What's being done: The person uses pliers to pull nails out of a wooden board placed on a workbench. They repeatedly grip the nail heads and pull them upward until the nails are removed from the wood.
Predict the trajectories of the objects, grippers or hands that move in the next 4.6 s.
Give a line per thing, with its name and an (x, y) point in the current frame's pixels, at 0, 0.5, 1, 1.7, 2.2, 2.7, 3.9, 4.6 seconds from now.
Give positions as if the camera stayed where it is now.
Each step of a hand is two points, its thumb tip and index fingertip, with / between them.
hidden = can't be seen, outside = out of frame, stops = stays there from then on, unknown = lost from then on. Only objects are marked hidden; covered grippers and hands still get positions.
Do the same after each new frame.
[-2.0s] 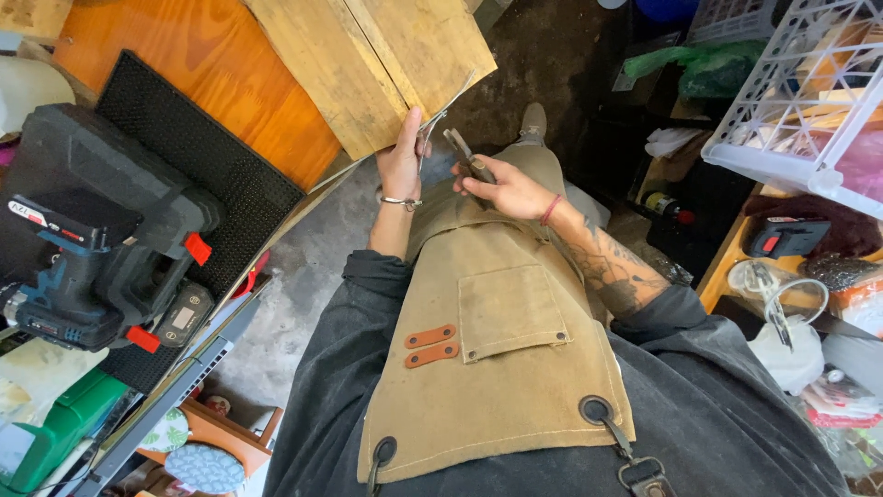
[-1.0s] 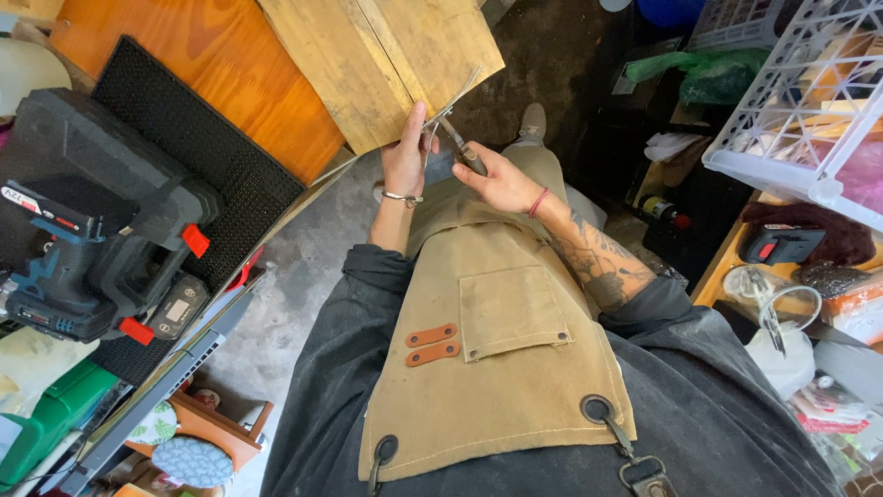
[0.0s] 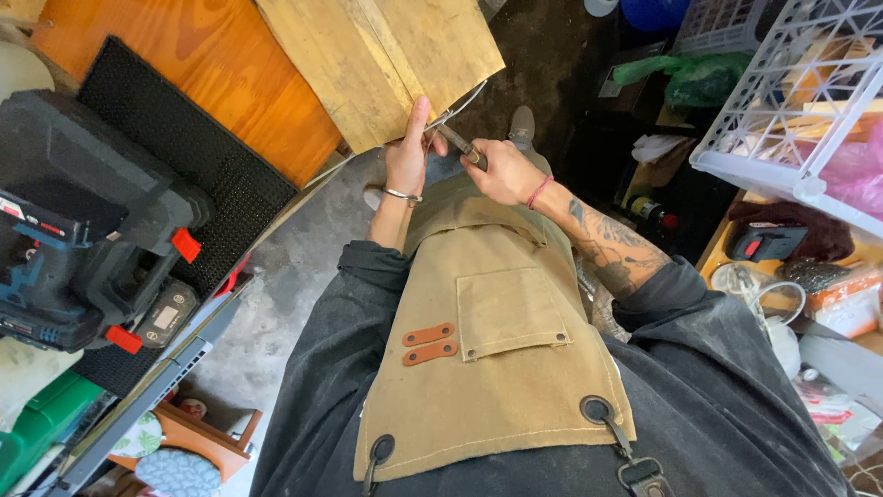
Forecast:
metal pliers: (466, 149) (470, 146) (472, 143) (477, 135) (473, 135) (474, 139) (467, 170) (463, 166)
pale wooden board: (379, 52) (382, 51) (384, 51) (378, 50) (373, 41) (371, 41) (370, 27) (382, 15)
left hand: (425, 100)/(440, 126) (432, 92)/(430, 108) (438, 93)/(435, 103) (436, 95)/(444, 97) (441, 90)/(435, 90) (442, 88)/(450, 94) (421, 105)/(440, 101) (425, 79)/(432, 67)
right hand: (466, 164)/(474, 168) (472, 165)/(480, 164) (476, 163)/(490, 157) (495, 153)/(498, 147) (489, 147)/(496, 146) (467, 160)/(486, 152) (453, 175)/(443, 190) (464, 177)/(444, 186)

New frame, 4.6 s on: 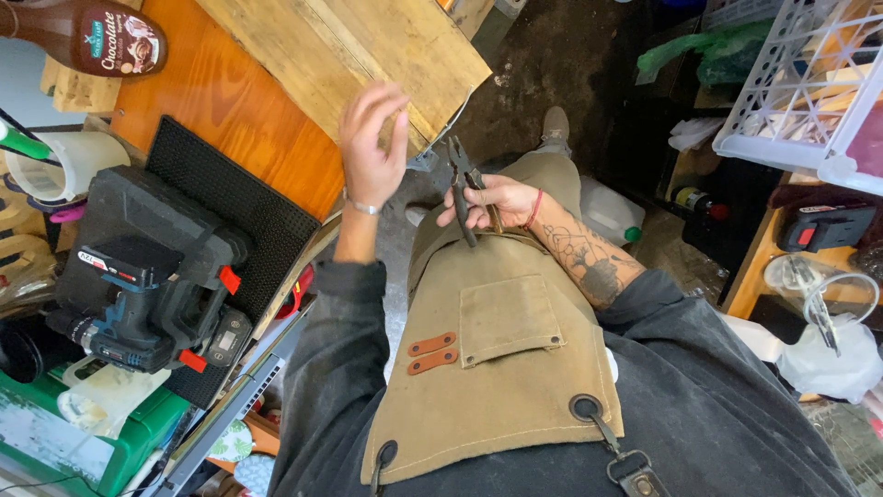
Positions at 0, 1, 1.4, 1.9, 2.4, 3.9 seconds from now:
metal pliers: (465, 182) (464, 171) (469, 165) (466, 167) (469, 167) (467, 149)
pale wooden board: (356, 62) (350, 54) (349, 50) (356, 64) (360, 69) (334, 58)
left hand: (404, 112)/(410, 99) (465, 75)/(467, 23) (466, 72)/(466, 26) (459, 71)/(461, 24) (458, 70)/(460, 23) (462, 84)/(466, 39)
right hand: (465, 193)/(450, 204) (473, 178)/(464, 199) (473, 161)/(479, 195) (470, 166)/(445, 198) (454, 178)/(478, 189) (473, 167)/(482, 170)

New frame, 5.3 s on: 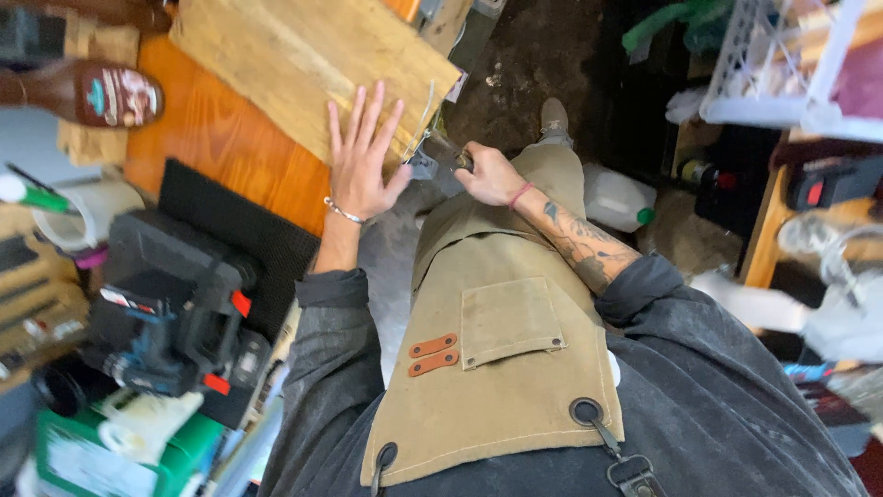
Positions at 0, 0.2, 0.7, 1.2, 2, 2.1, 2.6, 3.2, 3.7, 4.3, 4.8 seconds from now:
metal pliers: (458, 156) (460, 150) (460, 142) (465, 130) (499, 165) (481, 172) (457, 156) stops
pale wooden board: (315, 66) (322, 76) (328, 83) (322, 84) (325, 82) (326, 82) (331, 76) (337, 80) (344, 90) (352, 94) (353, 95)
left hand: (414, 161)/(402, 99) (428, 146)/(405, 91) (425, 142)/(409, 94) (425, 142)/(412, 94) (429, 142)/(405, 92) (427, 139)/(405, 92) (421, 136)/(405, 92) (416, 135)/(404, 91) (410, 173)/(405, 93) (362, 145)/(401, 93) (369, 147)/(410, 93)
right hand: (458, 170)/(471, 169) (460, 164)/(474, 164) (461, 156)/(479, 149) (475, 146)/(491, 124) (477, 178)/(488, 187) (464, 189)/(465, 193) (449, 163)/(445, 183) (426, 166)/(465, 169) (445, 165)/(470, 176) (466, 163)/(481, 167) (464, 162)/(480, 158)

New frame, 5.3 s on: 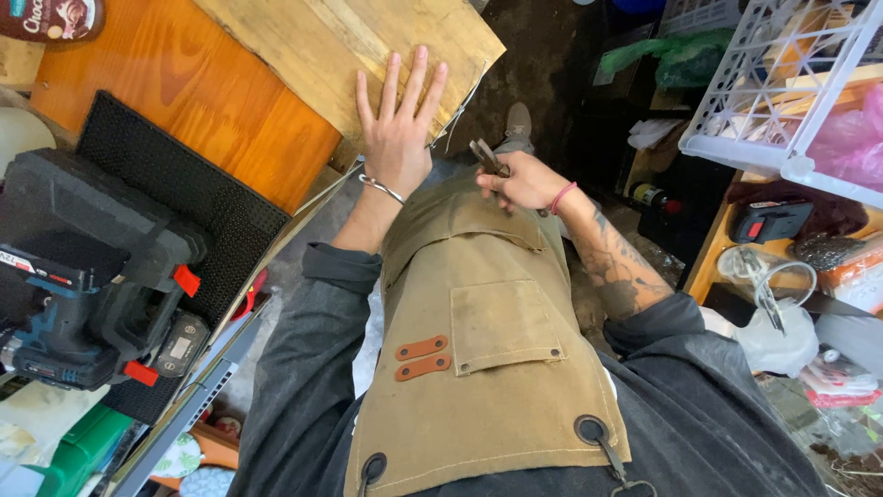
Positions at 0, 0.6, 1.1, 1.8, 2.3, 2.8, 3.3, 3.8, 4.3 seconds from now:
metal pliers: (493, 166) (481, 153) (474, 145) (474, 142) (461, 126) (474, 142) (471, 146) (486, 138) (497, 124)
pale wooden board: (362, 50) (363, 44) (361, 40) (354, 33) (328, 18) (329, 10) outside outside (333, 5)
left hand: (407, 124)/(445, 64) (413, 130)/(444, 57) (414, 127)/(442, 56) (416, 131)/(445, 52) (424, 124)/(444, 43) (415, 112)/(437, 42) (425, 133)/(439, 40) (427, 128)/(439, 35) (422, 119)/(434, 36)
right hand: (478, 179)/(485, 182) (475, 158)/(469, 179) (467, 153)/(475, 171) (450, 159)/(470, 167) (447, 133)/(452, 159) (453, 138)/(449, 158) (456, 155)/(439, 165) (470, 136)/(464, 163) (486, 130)/(488, 164)

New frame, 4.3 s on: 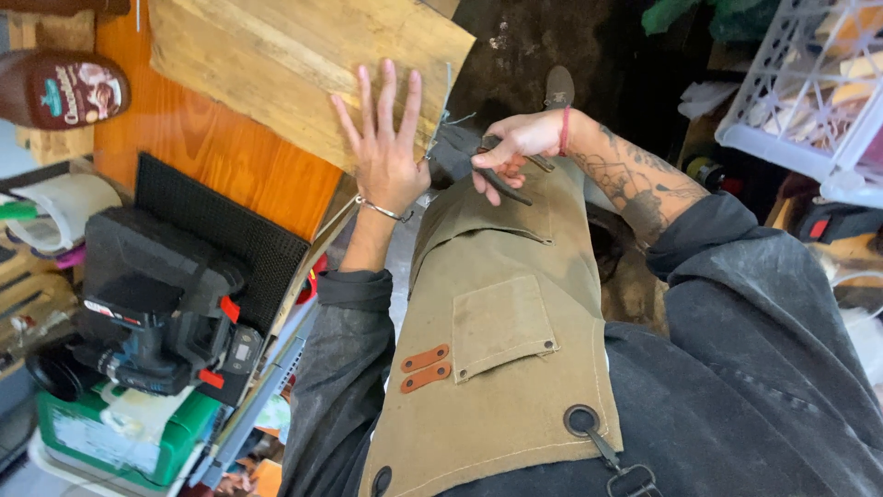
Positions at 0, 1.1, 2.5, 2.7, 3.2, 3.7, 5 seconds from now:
metal pliers: (488, 153) (473, 148) (484, 148) (472, 157) (458, 158) (458, 147) (475, 165)
pale wooden board: (310, 62) (308, 80) (301, 57) (303, 64) (307, 79) (313, 93) (310, 93)
left hand: (417, 151)/(414, 72) (400, 137)/(409, 72) (407, 163)/(413, 74) (405, 167)/(410, 83) (394, 169)/(407, 92) stops
right hand: (474, 165)/(486, 191) (450, 174)/(484, 165) (457, 159)/(462, 183) (453, 177)/(455, 192) (437, 179)/(459, 197) (445, 157)/(477, 171) (470, 181)/(472, 195)

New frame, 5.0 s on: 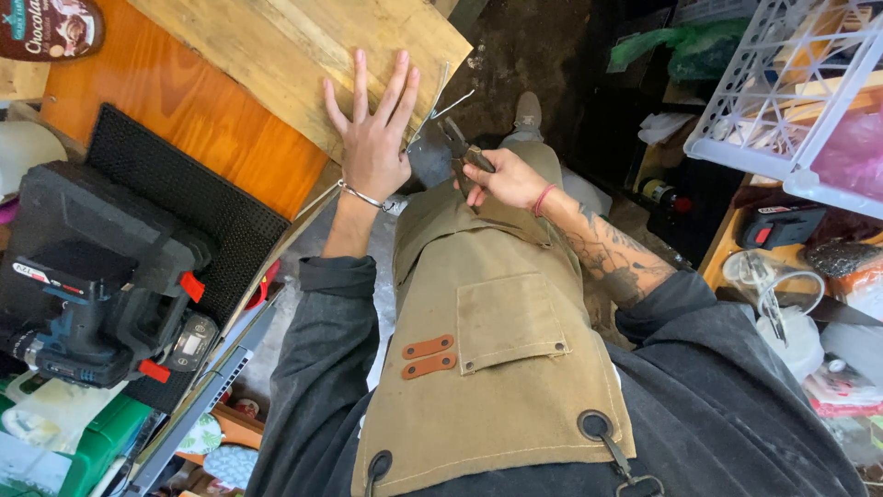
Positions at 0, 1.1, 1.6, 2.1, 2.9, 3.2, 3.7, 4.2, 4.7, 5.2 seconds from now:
metal pliers: (468, 155) (462, 148) (468, 134) (473, 117) (480, 91) (490, 127) (455, 167) (456, 154) (451, 158) (459, 149)
pale wooden board: (317, 52) (320, 58) (316, 57) (311, 50) (308, 48) (324, 68) (348, 87) (363, 90) stops
left hand: (391, 146)/(417, 69) (384, 138)/(413, 68) (388, 133)/(414, 69) (391, 134)/(414, 67) (386, 137)/(415, 68) (400, 147)/(411, 75) (371, 174)/(343, 140) (374, 142)/(382, 133) (407, 117)/(406, 111) (407, 119)/(404, 107)
right hand: (462, 169)/(461, 185) (446, 157)/(466, 176) (456, 139)/(479, 153) (486, 135)/(495, 116) (498, 92)/(502, 72) (506, 148)/(500, 118) (461, 182)/(453, 162) (475, 177)/(468, 151) (478, 181)/(473, 156) (489, 178)/(489, 165)

